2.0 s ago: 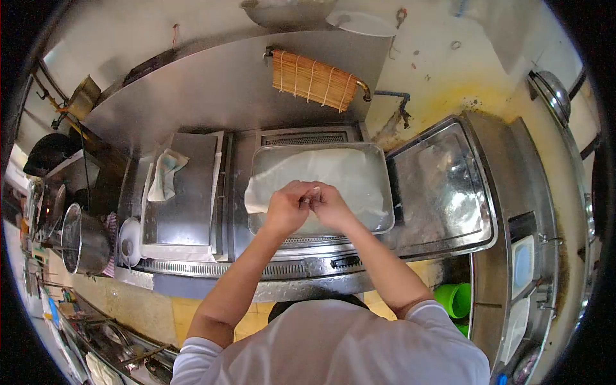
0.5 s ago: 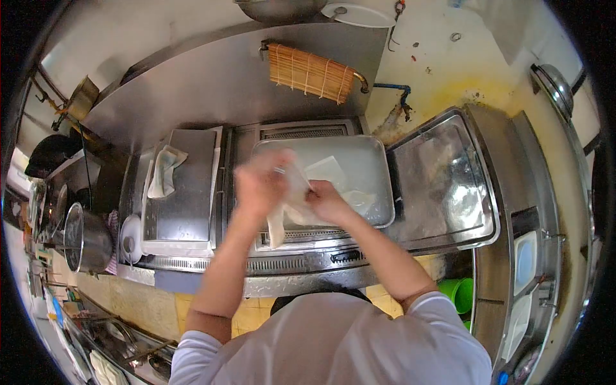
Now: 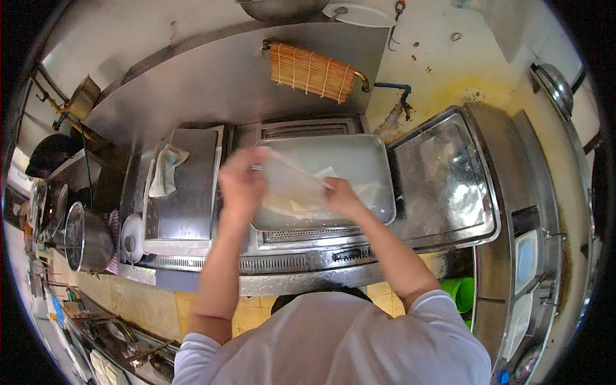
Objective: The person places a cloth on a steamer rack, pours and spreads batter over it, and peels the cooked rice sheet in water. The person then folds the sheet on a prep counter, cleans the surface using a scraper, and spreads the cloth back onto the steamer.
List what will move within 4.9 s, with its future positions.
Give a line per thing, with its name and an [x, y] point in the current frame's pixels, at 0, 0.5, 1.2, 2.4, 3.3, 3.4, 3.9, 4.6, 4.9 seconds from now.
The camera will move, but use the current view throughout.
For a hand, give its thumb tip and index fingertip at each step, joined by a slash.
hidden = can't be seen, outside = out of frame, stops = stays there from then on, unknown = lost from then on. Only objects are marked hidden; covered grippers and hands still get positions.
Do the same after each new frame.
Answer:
thin white steaming cloth: [296, 191] [319, 205] [307, 208] [332, 214] [299, 198] [297, 200] [319, 212] [303, 197] [311, 208]
left hand: [254, 173]/[263, 154] [292, 201]/[290, 199] [280, 184]/[289, 169] [355, 175]/[349, 166] [271, 176]/[280, 165] [239, 179]/[245, 163] [304, 187]/[305, 180] [257, 174]/[259, 165] [294, 185]/[300, 176]
right hand: [329, 195]/[325, 187] [355, 198]/[355, 194] [319, 199]/[313, 193] [357, 164]/[351, 156] [316, 198]/[313, 196] [343, 202]/[343, 200] [327, 183]/[323, 179] [350, 203]/[348, 200] [323, 204]/[320, 200]

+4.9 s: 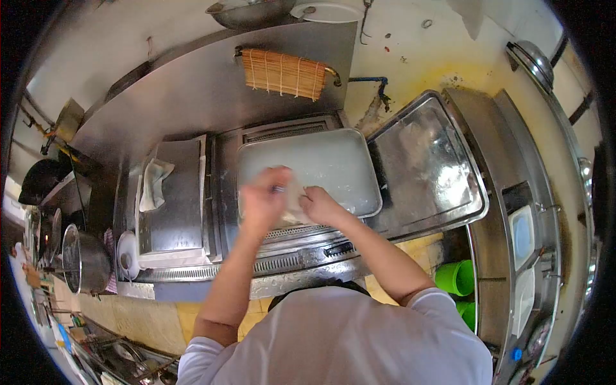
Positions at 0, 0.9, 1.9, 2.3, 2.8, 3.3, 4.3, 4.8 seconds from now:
thin white steaming cloth: [294, 204] [293, 199] [298, 205] [280, 182] [269, 189] [268, 196] [300, 199] [316, 199]
left hand: [274, 183]/[279, 174] [296, 147]/[300, 141] [273, 216]/[270, 214] [239, 159]/[242, 148] [208, 172]/[211, 155] [207, 181]/[208, 169] [271, 200]/[267, 192] [307, 188]/[306, 191]
right hand: [306, 199]/[303, 196] [297, 168]/[294, 172] [334, 203]/[336, 197] [314, 186]/[313, 185] [330, 191]/[328, 187] [337, 202]/[340, 198] [331, 150]/[331, 152] [317, 162]/[320, 160]

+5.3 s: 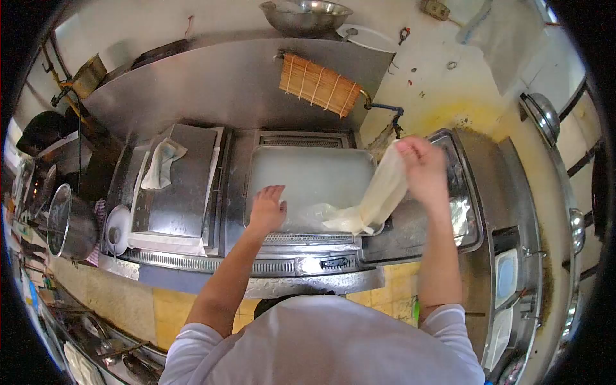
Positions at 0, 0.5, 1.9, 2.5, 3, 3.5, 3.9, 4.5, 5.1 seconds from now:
thin white steaming cloth: [379, 197] [358, 196] [325, 189] [315, 181] [312, 178] [315, 181] [313, 186] [313, 193] [313, 193]
left hand: [286, 203]/[282, 192] [345, 183]/[347, 174] [198, 154]/[201, 150] [267, 142]/[263, 142] [271, 184]/[269, 192] [265, 192]/[261, 198] [263, 207]/[259, 207] [271, 259]/[273, 256] [211, 322]/[212, 324]
right hand: [402, 144]/[402, 146] [366, 152]/[368, 154] [456, 182]/[453, 181] [373, 167]/[370, 167] [346, 182]/[338, 180] [371, 197]/[371, 197] [365, 213]/[366, 211] [305, 265]/[306, 254] [232, 323]/[226, 316]

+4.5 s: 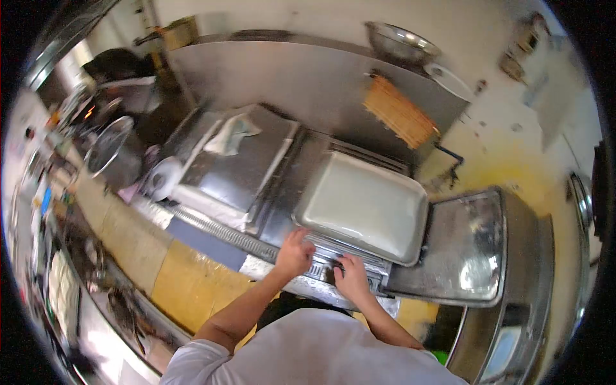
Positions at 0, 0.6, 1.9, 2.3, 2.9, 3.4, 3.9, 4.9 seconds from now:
left hand: [308, 253]/[311, 251] [227, 289]/[227, 292] [111, 315]/[111, 316] [99, 304]/[97, 311] [101, 311]/[100, 317] [104, 339]/[106, 342] outside outside
right hand: [337, 269]/[341, 260] [248, 297]/[244, 289] [102, 307]/[98, 305] [99, 301]/[101, 303] [95, 279]/[96, 277] [99, 330]/[99, 330] [111, 369]/[111, 367] outside

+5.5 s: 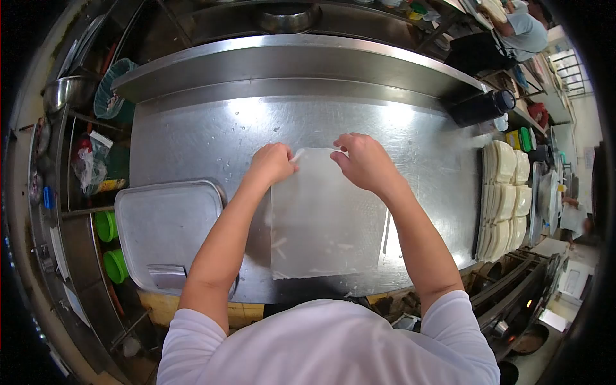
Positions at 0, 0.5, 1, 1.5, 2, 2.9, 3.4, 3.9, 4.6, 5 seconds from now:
translucent rice sheet: [326, 214] [327, 216] [331, 215] [334, 218] [342, 243] [333, 252] [333, 252] [325, 248] [325, 246] [330, 244]
left hand: [295, 168]/[286, 162] [290, 160]/[286, 153] [289, 153]/[285, 149] [290, 162]/[281, 157] [279, 192]/[277, 188] [258, 238]/[257, 232] [282, 199]/[281, 194] [287, 210]/[281, 204] stops
right hand: [337, 154]/[341, 146] [307, 142]/[307, 131] [368, 169]/[363, 163] [390, 168]/[388, 167] [401, 204]/[399, 203] [351, 227]/[370, 203] [287, 231]/[292, 209] [320, 194]/[321, 180] [355, 215]/[346, 211] [386, 211]/[381, 210]

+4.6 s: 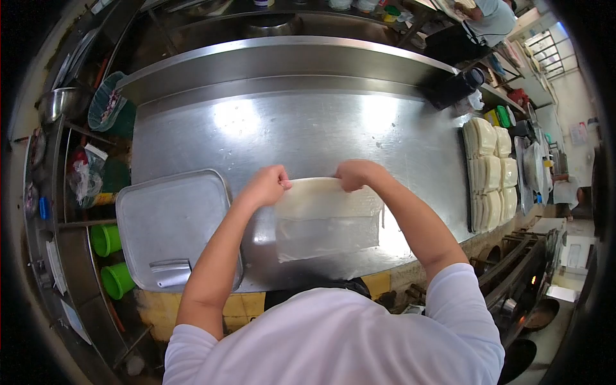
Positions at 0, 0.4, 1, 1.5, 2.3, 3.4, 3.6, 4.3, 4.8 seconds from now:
translucent rice sheet: [327, 216] [331, 216] [341, 232] [336, 258] [338, 250] [408, 292] [418, 297] [225, 279] [141, 248]
left hand: [288, 184]/[282, 184] [289, 187]/[281, 184] [286, 218]/[282, 212] [279, 281]/[277, 273] [284, 252]/[279, 245] [402, 275]/[391, 279] [425, 279]/[411, 283] [94, 262]/[92, 266] [168, 229]/[164, 218]
right hand: [351, 187]/[342, 186] [379, 184]/[374, 184] [400, 211]/[397, 212] [385, 267]/[383, 260] [289, 244]/[289, 239] [394, 292]/[393, 284] [395, 292]/[394, 285] [227, 286]/[227, 275] [191, 207]/[187, 216]

